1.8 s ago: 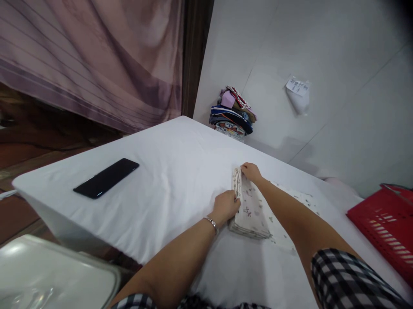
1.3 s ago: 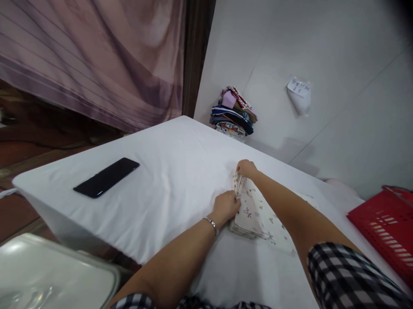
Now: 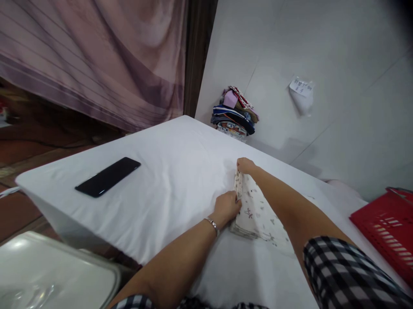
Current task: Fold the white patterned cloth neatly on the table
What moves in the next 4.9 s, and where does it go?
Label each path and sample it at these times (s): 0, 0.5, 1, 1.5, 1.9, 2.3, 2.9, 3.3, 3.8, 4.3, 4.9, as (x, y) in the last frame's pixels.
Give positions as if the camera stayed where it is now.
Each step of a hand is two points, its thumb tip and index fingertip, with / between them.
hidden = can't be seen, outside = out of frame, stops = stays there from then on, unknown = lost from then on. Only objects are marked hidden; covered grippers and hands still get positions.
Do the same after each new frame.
white patterned cloth: (267, 215) (266, 215) (267, 216) (267, 215) (269, 216) (270, 217) (268, 216) (267, 215) (282, 210) stops
left hand: (238, 200)/(236, 202) (238, 200)/(236, 202) (238, 201)/(236, 202) (238, 201)/(236, 202) (238, 201)/(236, 202) (238, 201)/(236, 202) (238, 201)/(237, 202) (238, 201)/(236, 202) (237, 201)/(236, 203) (232, 169)/(233, 171) (236, 170)/(239, 171)
right hand: (237, 167)/(237, 166) (241, 166)/(239, 167) (241, 170)/(239, 170) (240, 169)/(235, 167) (242, 171)/(237, 174) (241, 173)/(237, 174) (244, 165)/(240, 164) (240, 164)/(239, 165) (238, 179)/(244, 171) (238, 182)/(238, 176) unknown

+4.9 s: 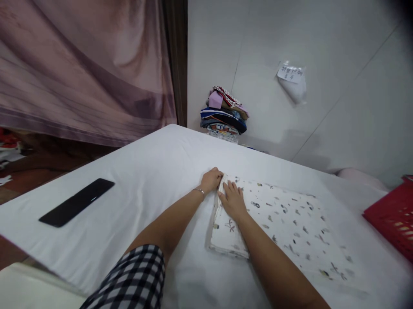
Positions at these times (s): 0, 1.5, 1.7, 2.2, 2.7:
white patterned cloth: (274, 217) (276, 219) (278, 221) (283, 228) (285, 227)
left hand: (221, 177)/(225, 177) (216, 176)/(217, 179) (213, 190)/(212, 195) (220, 203)/(218, 206) (225, 207)/(219, 207)

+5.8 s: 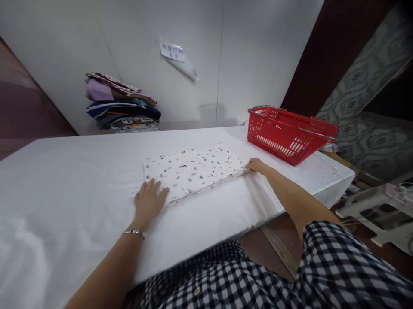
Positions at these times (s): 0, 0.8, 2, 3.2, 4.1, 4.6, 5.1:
left hand: (166, 188)/(160, 183) (149, 201)/(145, 196) (165, 192)/(164, 187) (162, 168)/(152, 163) (163, 168)/(154, 163) unknown

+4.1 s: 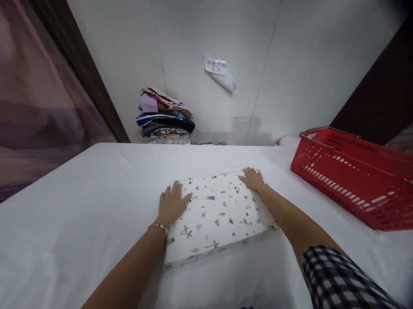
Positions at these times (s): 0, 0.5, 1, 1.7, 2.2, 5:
white patterned cloth: (222, 209) (224, 208) (226, 205) (232, 208) (230, 208) (228, 216)
right hand: (241, 176)/(245, 170) (216, 187)/(217, 177) (275, 194)/(278, 186) (297, 217)/(294, 204) (302, 228)/(287, 216) (268, 172)/(266, 172)

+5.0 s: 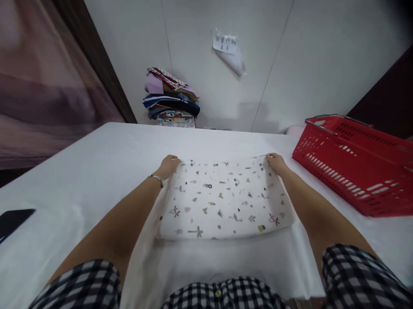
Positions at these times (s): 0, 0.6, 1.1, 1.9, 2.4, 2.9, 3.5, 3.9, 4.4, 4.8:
white patterned cloth: (225, 195) (221, 187) (222, 187) (224, 186) (224, 186) (223, 184) (225, 185) stops
right hand: (266, 157)/(264, 157) (258, 155)/(260, 151) (235, 164)/(236, 157) (233, 191)/(232, 179) (241, 198)/(239, 185) unknown

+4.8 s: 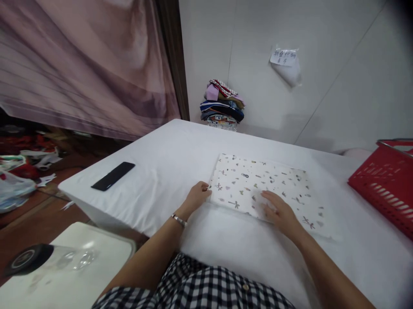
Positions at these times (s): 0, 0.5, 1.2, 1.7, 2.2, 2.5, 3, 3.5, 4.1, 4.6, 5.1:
white patterned cloth: (263, 186) (257, 187) (251, 187) (253, 188) (254, 188) (255, 190) (253, 190) (252, 189) (253, 186) (252, 185) (254, 187)
left hand: (211, 192)/(209, 188) (212, 196)/(206, 194) (208, 192)/(208, 196) (211, 188)/(211, 185) (211, 192)/(209, 182) (211, 190)/(212, 188) (210, 190)/(208, 189) (211, 188)/(210, 189) (214, 185)/(212, 188) (211, 184)/(210, 183) (211, 184)/(210, 182)
right hand: (265, 206)/(261, 196) (218, 187)/(216, 189) (212, 188)/(216, 195) (216, 189)/(218, 194) (212, 191)/(214, 196) (211, 189)/(214, 195) (211, 190)/(212, 190) (211, 190)/(210, 190) (230, 192)/(227, 193) (299, 204)/(299, 198) (320, 210)/(326, 216)

